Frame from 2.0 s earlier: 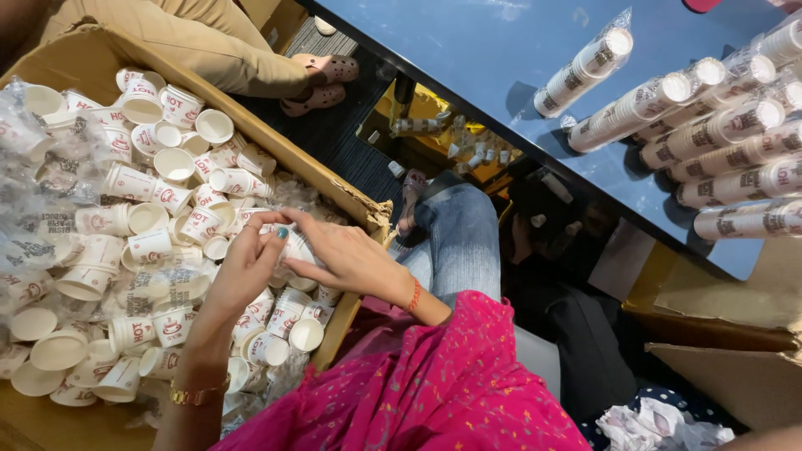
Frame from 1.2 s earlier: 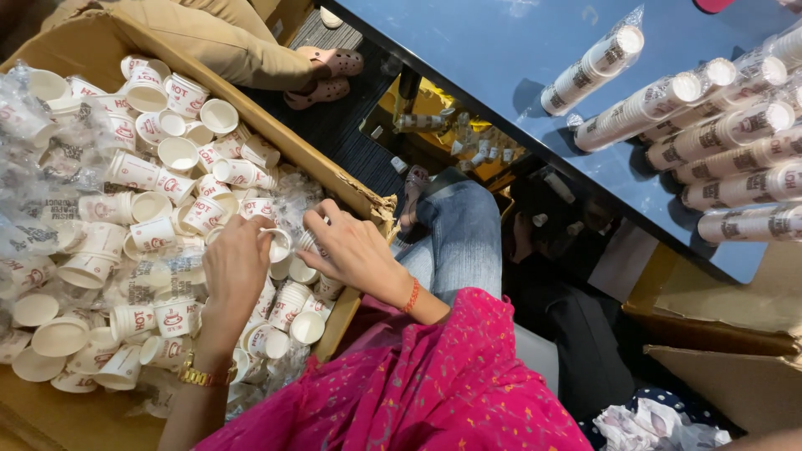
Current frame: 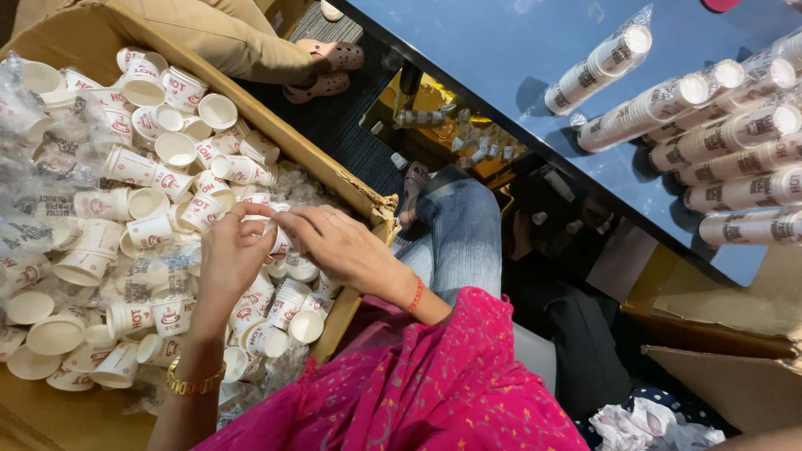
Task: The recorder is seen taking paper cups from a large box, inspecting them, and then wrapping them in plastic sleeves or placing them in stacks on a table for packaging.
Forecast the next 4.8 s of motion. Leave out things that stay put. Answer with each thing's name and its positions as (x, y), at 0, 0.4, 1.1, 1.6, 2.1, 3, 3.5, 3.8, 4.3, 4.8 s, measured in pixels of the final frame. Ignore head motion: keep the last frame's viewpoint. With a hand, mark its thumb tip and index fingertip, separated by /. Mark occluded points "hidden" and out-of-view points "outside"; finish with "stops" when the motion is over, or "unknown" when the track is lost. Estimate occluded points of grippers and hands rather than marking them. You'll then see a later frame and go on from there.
stack of small paper cups: (291, 228) (292, 223) (302, 221) (307, 220) (298, 230) (301, 225) (294, 229) (297, 234) (303, 217) (302, 218)
small white paper cup: hidden hidden hidden (267, 214) (286, 228) hidden hidden hidden hidden hidden
left hand: (271, 230)/(271, 214) (274, 226)/(264, 221) (225, 236)/(222, 212) (259, 231)/(254, 196) (290, 237)/(294, 192) (259, 232)/(252, 228) (264, 225)/(271, 215) (265, 224)/(268, 214) (269, 221)/(258, 229) (278, 296)/(272, 279)
right hand: (310, 245)/(279, 214) (299, 245)/(288, 217) (297, 235)/(303, 209) (298, 234)/(307, 203) (309, 249)/(299, 210) (298, 242)/(300, 211) (312, 245)/(291, 205) (315, 244)/(287, 208) (306, 235)/(293, 201) (306, 237)/(298, 206)

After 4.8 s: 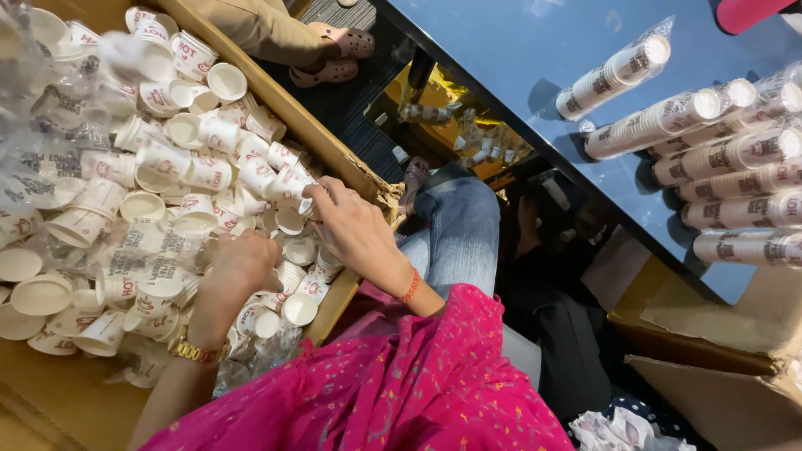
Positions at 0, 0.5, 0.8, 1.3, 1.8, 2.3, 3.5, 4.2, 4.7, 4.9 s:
stack of small paper cups: (309, 205) (310, 208) (307, 212) (302, 215) (297, 219) (299, 219) (304, 208) (318, 202) (300, 225) (297, 243)
small white paper cup: hidden hidden hidden hidden hidden hidden hidden (270, 215) (289, 228) hidden
left hand: (275, 283)/(269, 266) (262, 269)/(265, 252) (260, 225)/(260, 221) (286, 235)/(276, 213) (229, 220)/(221, 212) (282, 243)/(261, 225) (288, 241)/(278, 210) (262, 206)/(252, 202) (283, 226)/(282, 196) (286, 247)/(279, 191)
right hand: (312, 225)/(307, 193) (312, 226)/(308, 195) (311, 232)/(307, 199) (315, 242)/(280, 207) (311, 239)/(299, 203) (310, 240)/(297, 199) (298, 236)/(316, 208) (312, 229)/(323, 204) (322, 233)/(292, 189) (319, 244)/(282, 215)

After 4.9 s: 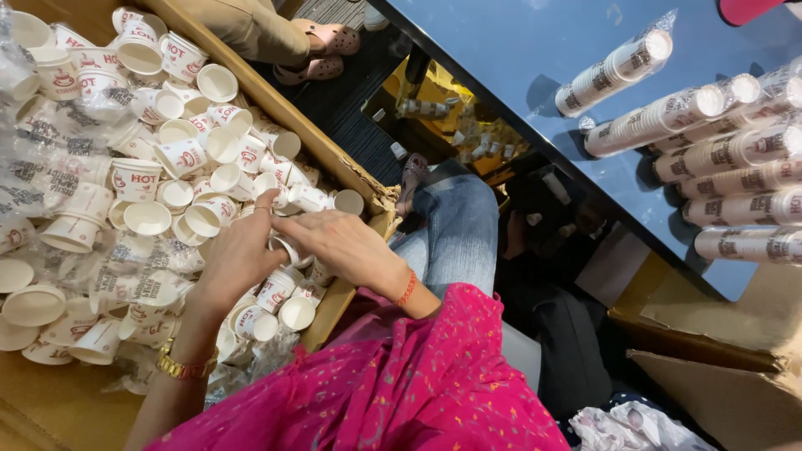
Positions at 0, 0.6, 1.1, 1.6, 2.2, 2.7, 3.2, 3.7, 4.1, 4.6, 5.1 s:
stack of small paper cups: (291, 243) (304, 203) (300, 213) (295, 215) (297, 209) (297, 211) (302, 214) (299, 235) (297, 219) (296, 198) (294, 201)
small white paper cup: hidden (270, 189) (270, 197) (288, 209) hidden hidden hidden hidden hidden hidden hidden
left hand: (281, 246)/(272, 190) (276, 215)/(268, 200) (263, 198)/(252, 195) (298, 224)/(295, 229) (250, 216)/(245, 193) (255, 205)/(243, 160) (268, 200)/(209, 150) (303, 208)/(272, 182) (312, 219)/(304, 186) (236, 223)/(234, 205) (218, 213)/(215, 205)
right hand: (313, 244)/(275, 214) (324, 220)/(313, 175) (327, 227)/(309, 186) (329, 237)/(295, 190) (331, 235)/(306, 184) (322, 233)/(304, 188) (319, 237)/(302, 187) (310, 254)/(302, 222) (316, 254)/(309, 222) (309, 227)/(301, 168) (306, 228)/(296, 171)

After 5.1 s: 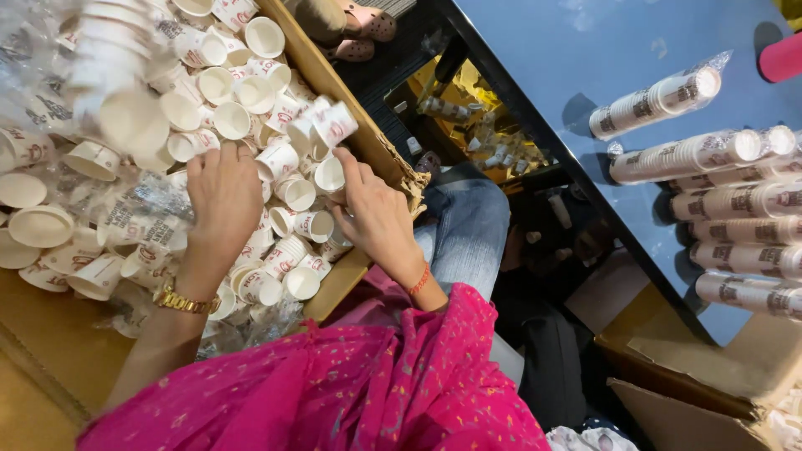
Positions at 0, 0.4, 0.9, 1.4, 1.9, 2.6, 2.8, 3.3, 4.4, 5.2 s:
stack of small paper cups: (331, 177) (332, 180) (323, 189) (324, 195) (402, 162) (512, 117) (589, 86) (584, 61) (571, 71) (571, 71)
left hand: (245, 174)/(244, 165) (247, 177)/(245, 179) (304, 166)/(296, 165) (316, 188)/(315, 153) (325, 202)/(333, 166) (285, 196)/(281, 170) (273, 192)/(276, 190) (273, 192)/(277, 177) (290, 205)/(278, 213) (298, 164)/(265, 168)
right hand: (335, 206)/(340, 148) (334, 210)/(341, 155) (326, 224)/(329, 166) (327, 230)/(326, 164) (339, 224)/(333, 184) (517, 127)/(538, 100) (587, 83)/(635, 83) (558, 57)/(615, 43) (339, 213)/(337, 205) (300, 182)/(322, 148)

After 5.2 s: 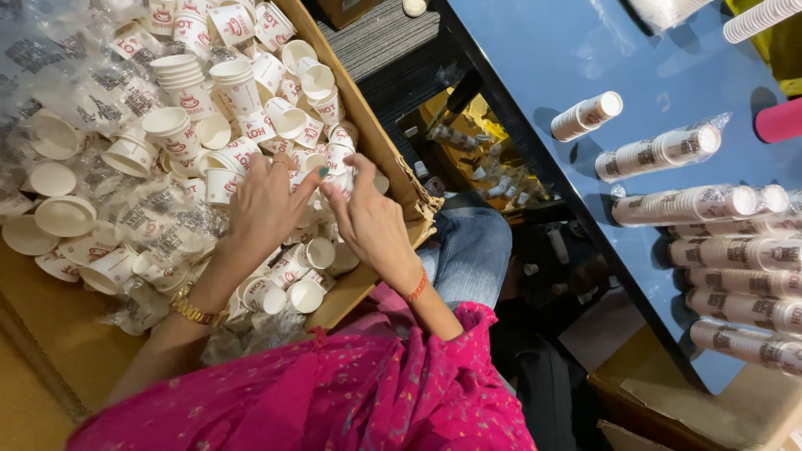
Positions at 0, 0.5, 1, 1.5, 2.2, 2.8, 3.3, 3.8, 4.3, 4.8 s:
short stack of small paper cups: (338, 183) (330, 196) (332, 222) (343, 196) (337, 191) (344, 197) (341, 188) (342, 202) (337, 206) (344, 202)
small white paper cup: hidden hidden hidden (300, 192) (325, 191) hidden hidden hidden hidden hidden
small white paper cup: hidden hidden hidden hidden hidden hidden hidden (304, 201) (324, 202) hidden
left hand: (319, 178)/(285, 179) (311, 159)/(315, 179) (301, 207)/(306, 191) (282, 199)/(281, 175) (309, 193)/(311, 184) (311, 193)/(333, 177) (304, 215)/(297, 186) (283, 191)/(286, 190) (305, 204)/(318, 185) (311, 201)/(331, 185)
right hand: (321, 195)/(345, 165) (308, 226)/(327, 194) (325, 246)/(344, 229) (328, 218)/(344, 204) (319, 204)/(346, 186) (321, 215)/(345, 194) (338, 200)/(345, 187) (335, 223)/(349, 211) (332, 226)/(346, 206) (336, 221)/(349, 200)

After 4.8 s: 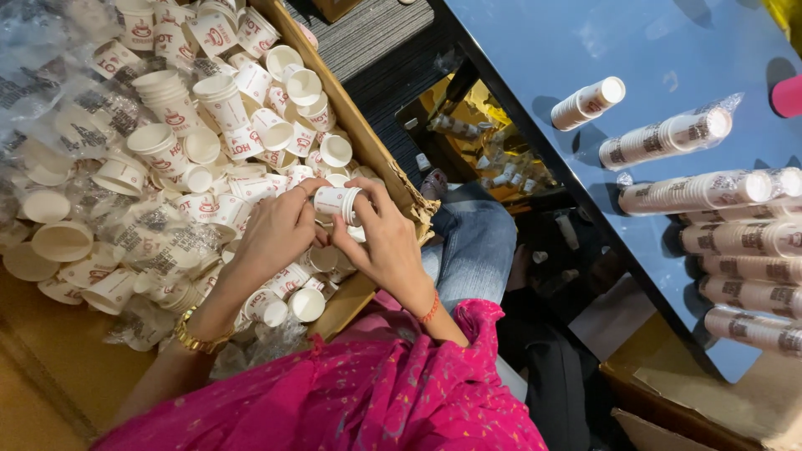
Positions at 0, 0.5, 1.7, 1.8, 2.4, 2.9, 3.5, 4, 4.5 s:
short stack of small paper cups: (341, 204) (354, 203) (365, 196) (365, 195) (367, 188) (373, 191) (370, 198) (364, 210) (360, 215)
small white paper cup: hidden hidden (298, 170) (298, 170) (307, 162) (330, 177) (348, 203) hidden hidden
left hand: (309, 204)/(329, 187) (333, 223)/(348, 174) (310, 188)/(297, 146) (311, 187)/(301, 148) (317, 182)/(300, 136) (334, 197)/(320, 148) (353, 221)/(353, 167) (314, 238)/(317, 198) (297, 228)/(312, 207)
right hand: (334, 224)/(346, 202) (337, 212)/(353, 197) (351, 201)/(369, 187) (352, 202)/(368, 188) (355, 199)/(370, 182) (358, 196)/(373, 182) (367, 202)/(379, 188) (345, 215)/(363, 211) (342, 218)/(359, 215)

